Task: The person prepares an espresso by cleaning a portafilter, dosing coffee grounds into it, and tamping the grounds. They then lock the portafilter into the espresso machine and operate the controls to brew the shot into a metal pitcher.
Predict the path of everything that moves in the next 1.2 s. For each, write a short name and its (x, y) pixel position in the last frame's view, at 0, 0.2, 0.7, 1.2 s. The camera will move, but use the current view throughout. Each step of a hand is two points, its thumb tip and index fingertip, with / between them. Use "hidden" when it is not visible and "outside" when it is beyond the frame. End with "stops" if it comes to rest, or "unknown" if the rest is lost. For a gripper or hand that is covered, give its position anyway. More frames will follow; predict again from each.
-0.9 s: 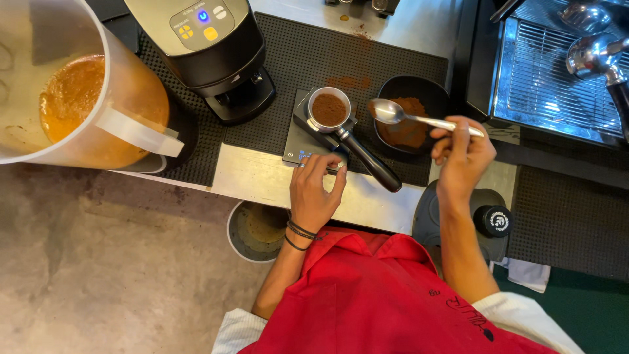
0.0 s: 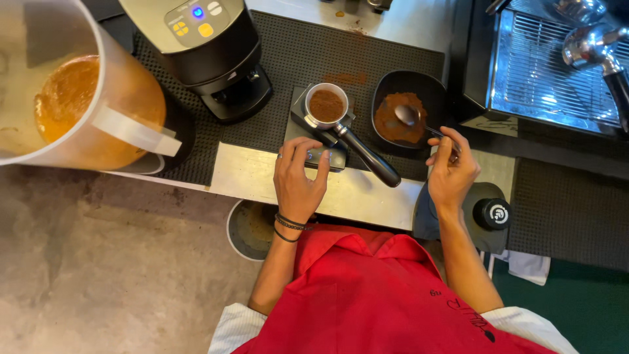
metal spoon: (424, 127) (419, 127) (409, 123) (409, 123)
left hand: (326, 151)/(321, 147) (331, 152)/(326, 148) (325, 155)/(320, 151) (324, 171)/(320, 168)
right hand: (448, 140)/(441, 130) (441, 140)/(438, 132) (427, 147)/(430, 134) (350, 152)/(352, 157)

